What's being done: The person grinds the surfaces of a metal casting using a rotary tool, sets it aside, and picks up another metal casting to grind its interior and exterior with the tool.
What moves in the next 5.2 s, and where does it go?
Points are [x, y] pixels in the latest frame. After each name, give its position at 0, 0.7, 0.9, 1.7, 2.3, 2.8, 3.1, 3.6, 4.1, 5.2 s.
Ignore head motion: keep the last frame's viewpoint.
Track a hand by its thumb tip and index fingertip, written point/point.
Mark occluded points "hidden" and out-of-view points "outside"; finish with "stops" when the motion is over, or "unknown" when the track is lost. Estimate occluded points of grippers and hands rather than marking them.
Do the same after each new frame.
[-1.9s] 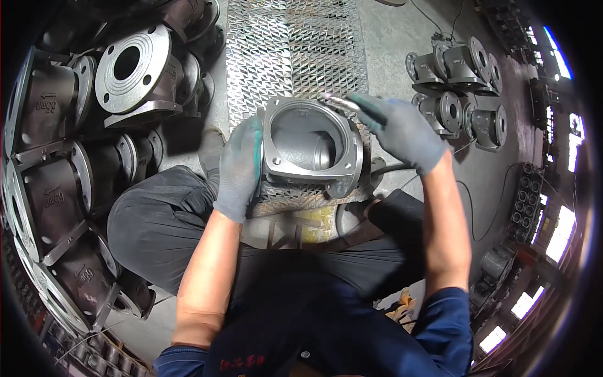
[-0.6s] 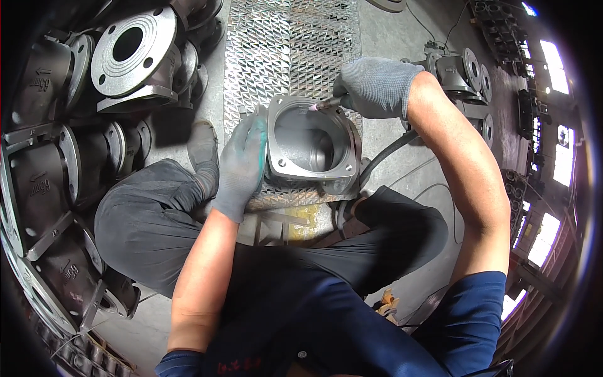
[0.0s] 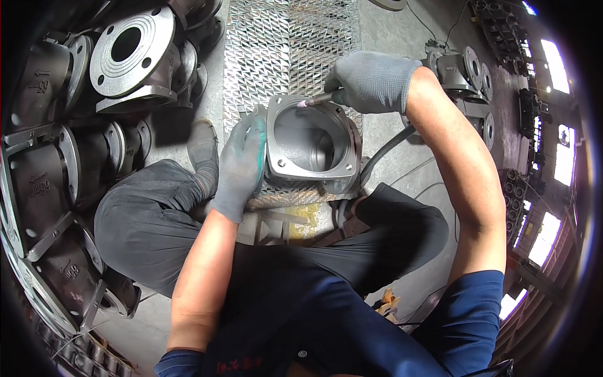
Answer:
gray flanged metal valve casting: [309, 146] [306, 149] [300, 152] [286, 155] [289, 153] [290, 151] [284, 146] [274, 149] stops
rotary grinder with pink tip: [328, 97] [379, 106] [388, 145] [332, 163] [334, 160] [348, 169] [339, 187] [322, 165] [313, 165] [314, 171]
left hand: [259, 132]/[260, 117] [260, 124]/[265, 109] [263, 128]/[257, 105] [261, 139]/[247, 126] [267, 142]/[247, 120] [284, 201]/[260, 137] [265, 172]/[221, 116] [265, 183]/[221, 137] [255, 180]/[206, 133] [254, 181]/[206, 131]
right hand: [342, 93]/[337, 93] [384, 119]/[376, 104] [392, 160]/[386, 138] [328, 171]/[321, 143] [334, 170]/[327, 142] [347, 179]/[346, 148] [339, 200]/[337, 167] [320, 170]/[314, 141] [314, 181]/[314, 149] [317, 190]/[313, 160]

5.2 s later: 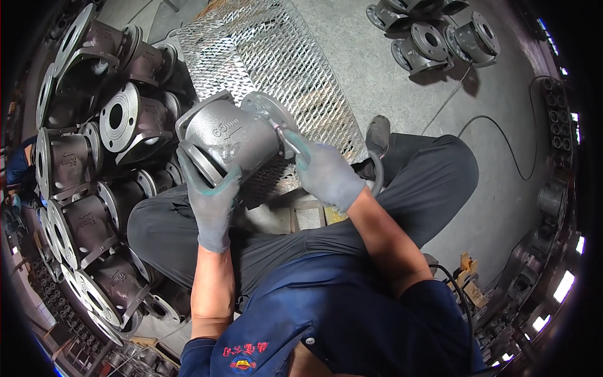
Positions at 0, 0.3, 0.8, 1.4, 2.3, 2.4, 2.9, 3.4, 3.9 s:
rotary grinder with pink tip: [291, 143] [294, 142] [305, 147] [273, 152] [323, 135] [322, 143] [315, 149] [255, 199] [241, 194]
left hand: [230, 169]/[181, 147] [229, 170]/[181, 147] [254, 176]/[185, 138] [235, 191]/[177, 157] [258, 180]/[187, 142] [262, 178]/[190, 138] [253, 183]/[185, 144] [247, 200]/[184, 166] [263, 202]/[189, 173]
right hand: [300, 159]/[287, 134] [305, 154]/[284, 132] [312, 160]/[297, 132] [284, 164]/[262, 140] [334, 154]/[325, 126] [330, 155]/[318, 128] [323, 157]/[311, 135] [274, 213]/[246, 190] [247, 201]/[234, 184]

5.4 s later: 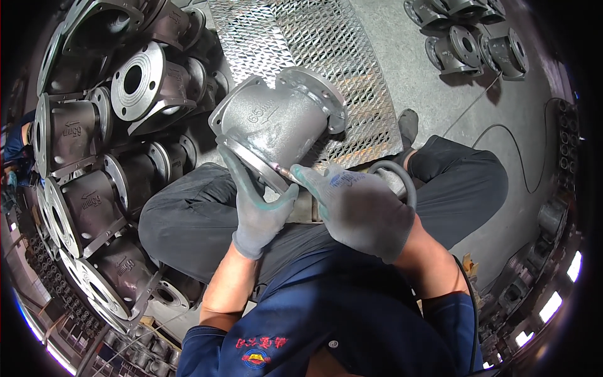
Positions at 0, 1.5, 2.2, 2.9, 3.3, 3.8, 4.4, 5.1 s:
gray flanged metal valve casting: [276, 123] [275, 102] [279, 107] [278, 107] [276, 100] [254, 103] stops
rotary grinder with pink tip: [301, 184] [370, 111] [353, 128] [346, 123] [341, 115] [335, 118] [306, 158] [315, 150]
left hand: [294, 188]/[225, 145] [281, 115]/[223, 64] [290, 118]/[234, 72] [292, 115]/[234, 70] [264, 86]/[215, 60] [215, 82]/[194, 77] [201, 90]/[188, 71] [200, 76]/[197, 68]
right hand: [314, 204]/[308, 167] [381, 119]/[370, 95] [358, 134]/[346, 114] [348, 127]/[336, 107] [347, 118]/[337, 96] [344, 131]/[330, 105] [311, 170]/[307, 145] [324, 165]/[315, 142]

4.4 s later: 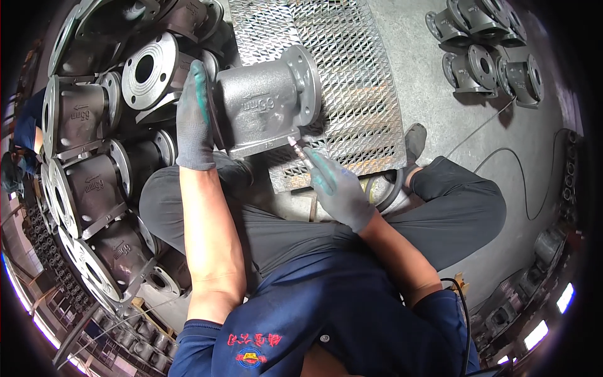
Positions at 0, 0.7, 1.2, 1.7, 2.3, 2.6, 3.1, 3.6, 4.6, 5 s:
gray flanged metal valve casting: [261, 104] [264, 101] [255, 105] [298, 106] [194, 131] [117, 61] [113, 69] stops
rotary grinder with pink tip: [309, 164] [319, 157] [321, 142] [391, 97] [399, 111] [406, 113] [484, 91] [556, 129] [508, 57] [499, 57]
left hand: [211, 86]/[201, 65] [211, 73]/[210, 64] [209, 80]/[200, 70] [318, 145]/[278, 74] [182, 131]/[169, 14] [121, 60]/[109, 11] [275, 104]/[246, 64] [356, 227]/[362, 226] [402, 159]/[386, 143] [312, 125]/[297, 119]
right hand: [313, 177]/[312, 151] [326, 173]/[320, 149] [330, 155]/[324, 134] [398, 109]/[390, 97] [402, 113]/[395, 99] [411, 119]/[403, 105] [491, 114]/[476, 93] [562, 143]/[554, 114] [517, 66]/[501, 52] [513, 73]/[498, 57]

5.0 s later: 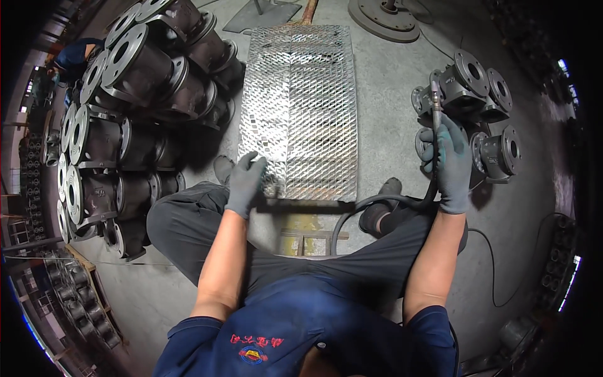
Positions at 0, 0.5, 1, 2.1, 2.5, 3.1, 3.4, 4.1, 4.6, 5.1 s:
rotary grinder with pink tip: [437, 118] [415, 126] [510, 159] [499, 149] [432, 126] [354, 130] [350, 123] [348, 132] [315, 104] [300, 128]
gray flanged metal valve casting: [463, 83] [463, 83] [463, 83] [331, 155] [288, 171] [311, 151] [307, 133] [296, 145] stops
left hand: [269, 158]/[264, 153] [299, 139]/[294, 126] [465, 112]/[468, 78] [337, 155]/[377, 156] [322, 173]/[324, 170] [281, 131]/[269, 128] [266, 111]/[271, 122] [263, 157]/[260, 143] [268, 161]/[264, 141] [266, 160]/[263, 140]
right hand: [448, 130]/[441, 119] [420, 123]/[411, 109] [515, 166]/[498, 146] [501, 155]/[485, 138] [430, 134]/[421, 121] [349, 130]/[350, 129] [348, 132]/[346, 129] [340, 148]/[339, 133] [329, 106]/[325, 104] [297, 132]/[300, 132]

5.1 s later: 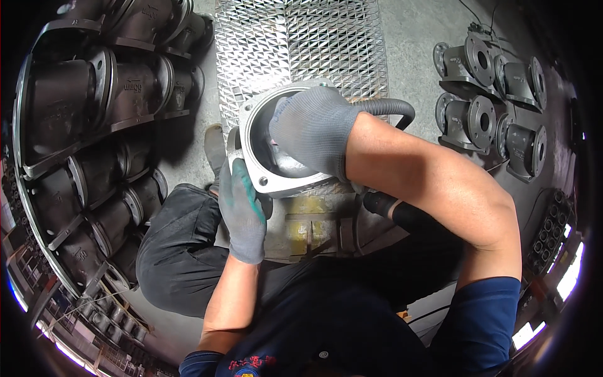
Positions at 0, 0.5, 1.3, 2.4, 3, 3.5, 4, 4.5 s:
rotary grinder with pink tip: [294, 132] [296, 132] [298, 133] [298, 135] [299, 135] [300, 135] [402, 113] [336, 151]
gray flanged metal valve casting: [292, 143] [293, 143] [292, 144] [294, 146] [295, 146] [295, 145] [295, 159] [292, 173]
left hand: [249, 179]/[239, 155] [253, 178]/[242, 154] [249, 181]/[240, 155] [251, 179]/[246, 159] [252, 177]/[247, 159] [263, 174]/[244, 152] [260, 195]/[224, 145] [268, 210]/[212, 159]
right hand: [290, 142]/[295, 136] [294, 143]/[301, 137] [299, 146]/[303, 142] [294, 152]/[300, 145] [298, 151]/[302, 147] [294, 152]/[304, 147] [421, 130]/[404, 100] [344, 158]/[339, 149]

